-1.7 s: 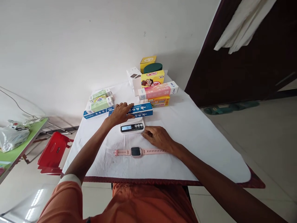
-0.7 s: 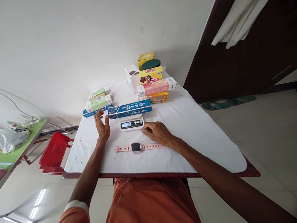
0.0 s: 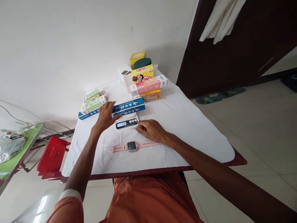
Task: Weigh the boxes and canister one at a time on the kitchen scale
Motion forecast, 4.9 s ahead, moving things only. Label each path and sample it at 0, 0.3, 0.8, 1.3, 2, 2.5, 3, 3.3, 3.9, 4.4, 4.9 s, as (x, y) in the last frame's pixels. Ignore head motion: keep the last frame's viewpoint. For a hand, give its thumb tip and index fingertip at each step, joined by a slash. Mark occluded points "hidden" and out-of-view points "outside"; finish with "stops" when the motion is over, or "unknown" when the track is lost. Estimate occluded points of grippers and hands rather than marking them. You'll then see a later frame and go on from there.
large blue toothpaste box: (125, 108) (128, 107) (175, 109) (161, 102) (161, 105) stops
light green toothpaste box: (94, 105) (94, 105) (94, 105) (94, 105) (97, 104) (111, 110) (126, 110) (123, 111) (123, 111) (124, 110) (142, 100)
left hand: (120, 114)/(116, 103) (122, 112)/(123, 105) (164, 111)/(168, 104) (154, 107)/(158, 98) (100, 109)/(94, 105) (108, 120)/(106, 109) (118, 116)/(122, 107) (119, 115)/(116, 101) (99, 116)/(96, 113) (120, 115)/(118, 102) (137, 107)/(137, 96)

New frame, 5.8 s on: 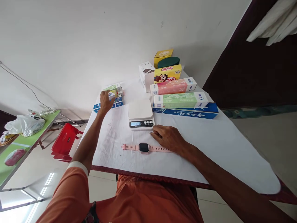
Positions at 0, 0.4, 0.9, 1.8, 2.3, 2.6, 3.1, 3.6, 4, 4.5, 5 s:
yellow and white soap box: (112, 95) (112, 94) (113, 94) (142, 111) (138, 113) (138, 113) (138, 113) (138, 113) (138, 118) (149, 108) (176, 91)
white kitchen scale: (141, 114) (141, 114) (141, 114) (141, 114) (141, 114) (141, 114) (140, 118) (138, 125) stops
left hand: (116, 96)/(112, 90) (116, 98)/(111, 92) (116, 99)/(110, 94) (144, 118)/(141, 107) (124, 112)/(125, 107) (124, 110)/(125, 106) (121, 108)/(127, 108) (116, 114)/(122, 114) (140, 127)/(136, 109) (148, 115)/(145, 102) (179, 99)/(172, 86)
right hand: (152, 132)/(156, 137) (152, 132)/(156, 137) (153, 132)/(156, 136) (152, 132)/(157, 136) (156, 126)/(158, 127) (154, 124)/(154, 119) (154, 123)/(150, 114) (154, 126)/(150, 119) (156, 122)/(156, 124) (158, 125)/(157, 127) (157, 125)/(157, 127)

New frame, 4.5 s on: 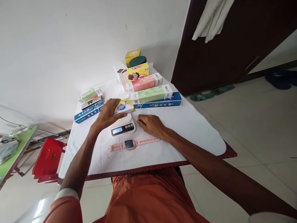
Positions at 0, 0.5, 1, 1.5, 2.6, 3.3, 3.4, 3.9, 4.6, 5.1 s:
yellow and white soap box: (124, 107) (146, 88) stops
blue toothpaste box: (88, 113) (88, 113) (91, 111) (93, 113) (115, 114) (115, 114) (115, 114) (110, 114) (145, 75) (139, 78)
left hand: (127, 114)/(122, 102) (150, 95)/(143, 83) (98, 109)/(93, 104) (93, 120)/(87, 116) (99, 110)/(93, 99) (104, 115)/(99, 107) (111, 117)/(106, 107) (105, 120)/(103, 111) (137, 82)/(132, 75) (98, 92)/(93, 84)

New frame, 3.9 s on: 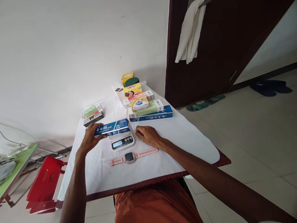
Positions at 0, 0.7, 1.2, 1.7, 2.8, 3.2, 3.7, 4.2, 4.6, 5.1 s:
blue toothpaste box: (111, 128) (140, 93) (133, 94) stops
light green toothpaste box: (91, 111) (91, 111) (91, 111) (94, 111) (118, 126) (116, 128) (116, 128) (118, 121) (139, 96) (139, 99)
left hand: (106, 134)/(105, 125) (133, 99)/(129, 93) (100, 108)/(95, 102) (97, 116)/(93, 112) (119, 133)/(117, 122) (100, 123)/(95, 115) (112, 127)/(107, 119) (117, 127)/(113, 120) (138, 101)/(131, 94) (124, 106)/(119, 99)

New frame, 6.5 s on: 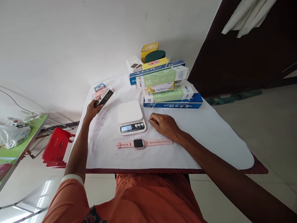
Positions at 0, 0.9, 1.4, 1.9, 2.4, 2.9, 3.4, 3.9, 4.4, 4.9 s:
black and white R&O box: (104, 98) (126, 110) (126, 110) (127, 109) (171, 92) (170, 90) (171, 89) (171, 88) (172, 89) (169, 91)
left hand: (103, 105)/(100, 102) (114, 108)/(108, 96) (117, 111)/(112, 101) (122, 113)/(119, 108) (161, 97)/(156, 88) (163, 95)/(160, 88) (164, 95)/(162, 89) (166, 93)/(163, 89) (164, 96)/(164, 87) (112, 91)/(108, 85)
right hand: (151, 120)/(151, 123) (152, 120)/(150, 123) (151, 120)/(150, 123) (151, 119)/(150, 122) (151, 119)/(150, 121) (151, 119)/(150, 121) (152, 118)/(151, 120) (154, 115)/(153, 117) (163, 107)/(161, 106) (158, 113)/(158, 116)

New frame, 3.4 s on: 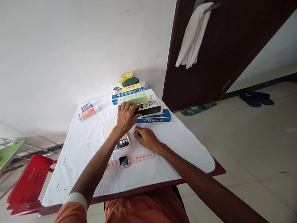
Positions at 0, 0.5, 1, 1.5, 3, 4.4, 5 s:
pink toothpaste box: (89, 113) (89, 113) (89, 113) (89, 113) (110, 129) (110, 129) (134, 88)
left hand: (141, 113)/(138, 108) (142, 112)/(139, 108) (141, 114)/(140, 107) (97, 111)/(93, 106) (103, 137)/(100, 129) (106, 135)/(103, 127) (130, 95)/(124, 89)
right hand: (135, 134)/(134, 136) (136, 131)/(135, 133) (142, 124)/(140, 123) (139, 129)/(139, 131) (138, 131)/(138, 133) stops

